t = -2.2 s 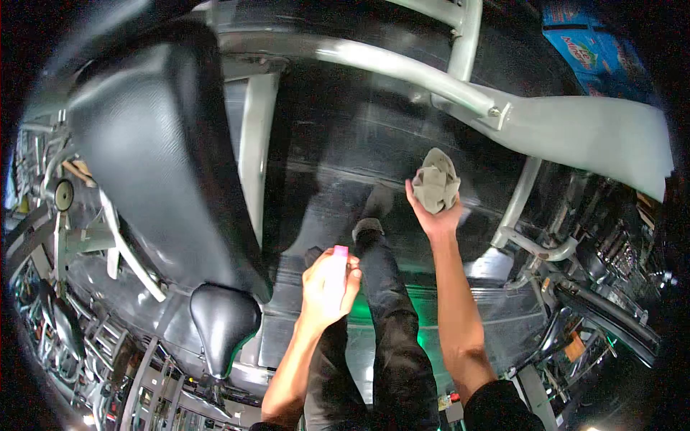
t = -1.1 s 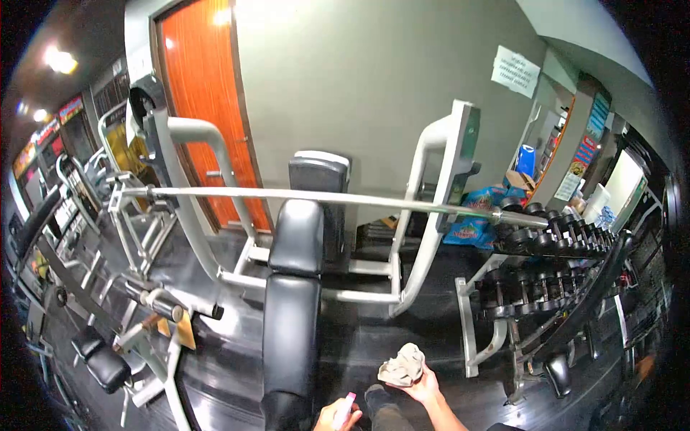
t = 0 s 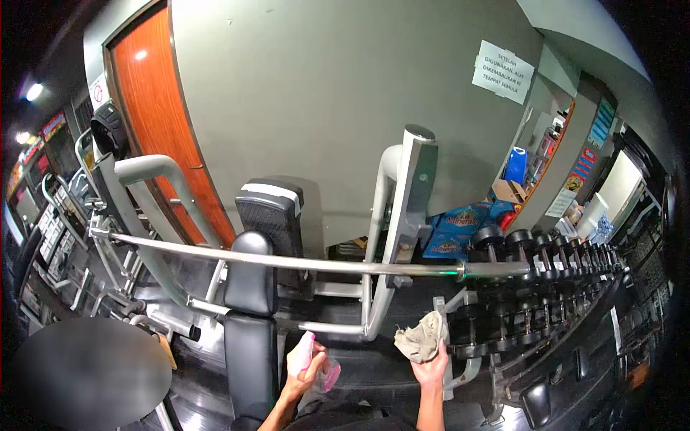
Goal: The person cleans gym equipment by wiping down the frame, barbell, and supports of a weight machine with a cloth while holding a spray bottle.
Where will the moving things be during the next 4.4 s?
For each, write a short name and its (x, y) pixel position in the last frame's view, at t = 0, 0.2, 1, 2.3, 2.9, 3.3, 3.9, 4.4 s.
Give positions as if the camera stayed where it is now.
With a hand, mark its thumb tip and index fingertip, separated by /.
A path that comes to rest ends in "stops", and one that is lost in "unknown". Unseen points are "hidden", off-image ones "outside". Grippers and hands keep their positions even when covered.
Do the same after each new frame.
beige cleaning cloth: (422, 338) (428, 325) (452, 286) (400, 143) (382, 229) (402, 128) (374, 146) (397, 191)
pink-topped clear spray bottle: (315, 363) (313, 336) (294, 187) (320, 194) (309, 186) (310, 188) stops
left hand: (324, 350)/(323, 346) (322, 322)/(321, 317) (305, 200)/(314, 177) (324, 204)/(330, 196) (316, 192)/(321, 188) (315, 194)/(321, 192) (324, 198)/(330, 192) (322, 197)/(328, 192)
right hand: (445, 335)/(433, 323) (450, 323)/(439, 310) (460, 292)/(471, 285) (392, 170)/(394, 132) (375, 243)/(387, 228) (397, 150)/(400, 119) (376, 169)/(375, 137) (385, 206)/(387, 188)

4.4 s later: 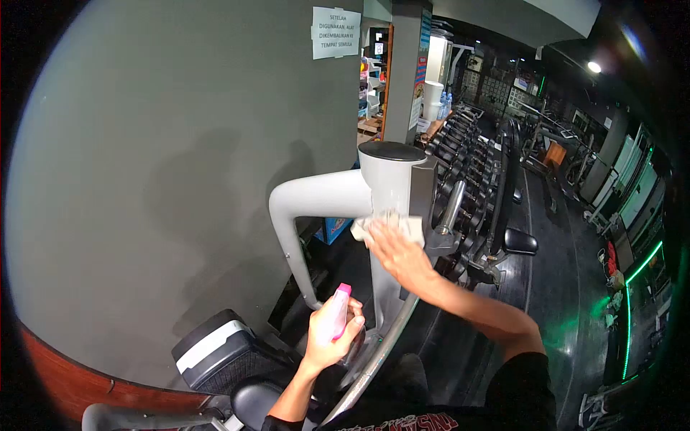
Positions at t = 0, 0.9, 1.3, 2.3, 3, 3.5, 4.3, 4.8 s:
beige cleaning cloth: (386, 228) (354, 144) (355, 144) (432, 155) (465, 195) (439, 247) (432, 170) (462, 207)
pink-topped clear spray bottle: (340, 317) (335, 329) (326, 336) (343, 321) (357, 323) (344, 323) (341, 321) (347, 321)
left hand: (362, 315)/(356, 304) (356, 325)/(350, 315) (347, 331)/(343, 321) (364, 317)/(360, 309) (377, 317)/(372, 309) (361, 314)/(357, 306) (358, 313)/(352, 305) (364, 311)/(359, 304)
right hand: (388, 253)/(372, 235) (375, 142)/(353, 133) (387, 149)/(362, 142) (440, 176)/(444, 152) (463, 214)/(474, 195) (440, 236)/(450, 229) (433, 185)/(447, 164) (457, 232)/(471, 198)

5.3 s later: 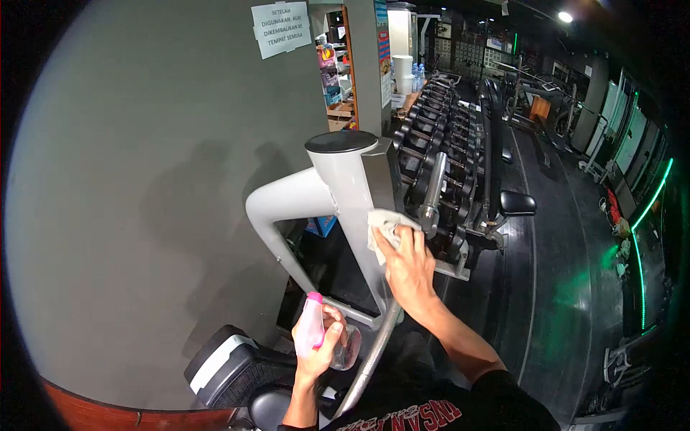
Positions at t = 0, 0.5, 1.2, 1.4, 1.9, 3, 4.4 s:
beige cleaning cloth: (388, 230) (380, 180) (383, 246) (404, 248) (433, 231) (414, 243) (289, 152)
pink-topped clear spray bottle: (326, 332) (325, 336) (324, 340) (326, 340) (309, 332) (281, 323) (283, 322)
left hand: (339, 318)/(336, 313) (339, 324)/(335, 314) (342, 330)/(337, 320) (346, 332)/(341, 321) (329, 324)/(324, 314) (280, 297)/(275, 294) (291, 305)/(285, 299)
right hand: (394, 253)/(379, 226) (398, 218)/(375, 176) (399, 268)/(381, 246) (425, 264)/(406, 241) (432, 257)/(430, 223) (411, 261)/(423, 234) (297, 169)/(285, 150)

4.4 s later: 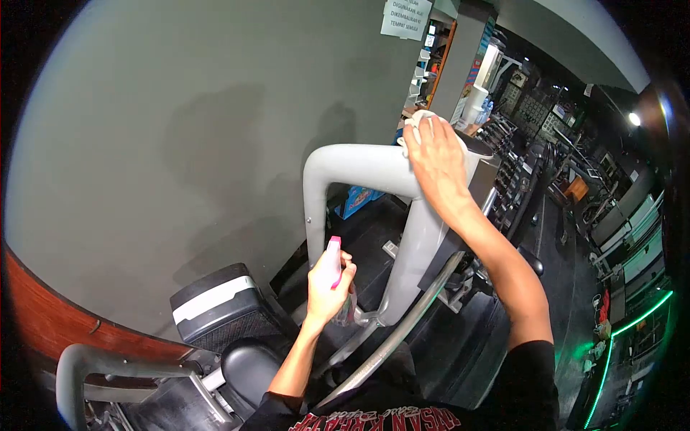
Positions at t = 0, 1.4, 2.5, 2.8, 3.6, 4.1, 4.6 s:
beige cleaning cloth: (420, 126) (306, 171) (370, 118) (416, 163) (342, 160) (419, 188) (392, 191)
pink-topped clear spray bottle: (337, 278) (309, 285) (321, 286) (312, 289) (308, 294) (305, 291) (300, 289)
left hand: (353, 264)/(349, 256) (325, 277)/(318, 271) (338, 279)/(335, 270) (328, 278)/(324, 271) (323, 284)/(319, 278) (320, 280)/(315, 273) (314, 279)/(310, 271)
right hand: (420, 144)/(418, 123) (303, 178)/(295, 167) (386, 137)/(369, 120) (425, 191)/(410, 172) (349, 172)/(345, 166) (426, 213)/(423, 203) (383, 212)/(382, 203)

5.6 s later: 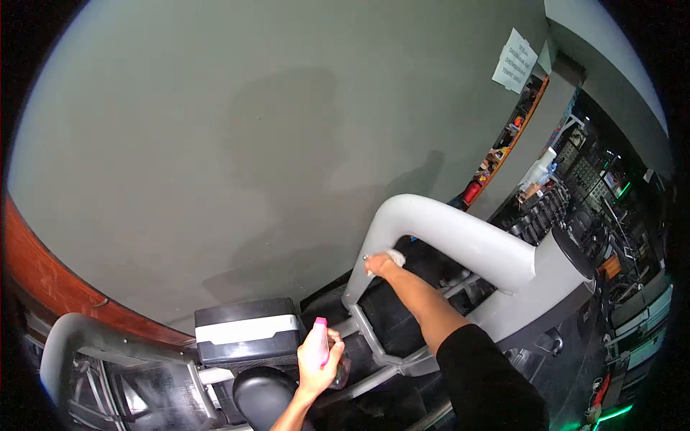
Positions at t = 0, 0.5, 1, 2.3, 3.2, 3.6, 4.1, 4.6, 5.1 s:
beige cleaning cloth: (390, 259) (423, 250) (491, 286) (580, 288) (592, 292) (584, 281) (504, 357) (526, 337) (585, 286)
pink-topped clear spray bottle: (326, 350) (349, 365) (375, 385) (386, 394) (433, 395) (435, 395) (430, 396) (432, 398) (438, 400)
left hand: (340, 341)/(336, 334) (366, 353)/(363, 347) (392, 373)/(391, 366) (404, 384)/(402, 376) (452, 391)/(451, 383) (454, 388)/(452, 378) (447, 386)/(446, 379) (449, 387)/(450, 380) (457, 390)/(455, 385)
right hand: (370, 268)/(370, 268) (411, 260)/(408, 247) (477, 315)/(474, 298) (572, 320)/(570, 301) (584, 317)/(595, 302) (578, 311)/(583, 290) (508, 370)/(502, 354) (516, 358)/(524, 336) (570, 314)/(579, 291)

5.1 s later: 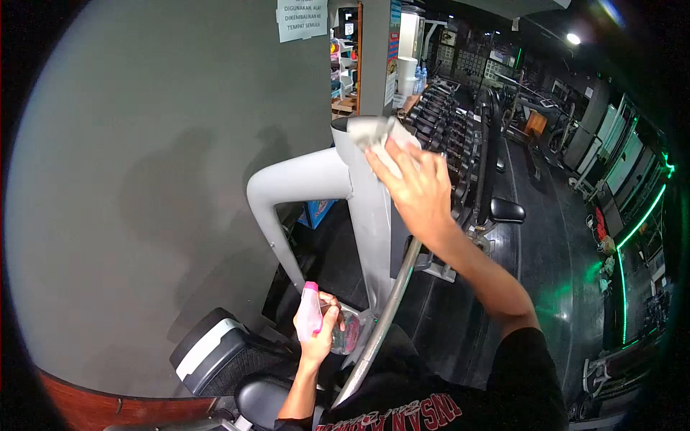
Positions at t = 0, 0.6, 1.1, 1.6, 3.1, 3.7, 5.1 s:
beige cleaning cloth: (382, 140) (392, 92) (432, 159) (349, 121) (422, 121) (424, 198) (421, 203)
pink-topped clear spray bottle: (322, 319) (317, 318) (308, 316) (311, 320) (329, 320) (341, 322) (333, 318)
left hand: (335, 303)/(332, 298) (327, 302)/(322, 296) (317, 298)/(313, 293) (322, 304)/(318, 297) (341, 304)/(337, 298) (352, 304)/(349, 298) (344, 300)/(340, 297)
right hand: (393, 173)/(373, 149) (420, 127)/(400, 93) (458, 161)/(433, 133) (387, 115)/(354, 112) (461, 131)/(437, 103) (430, 211)/(431, 188) (426, 207)/(429, 177)

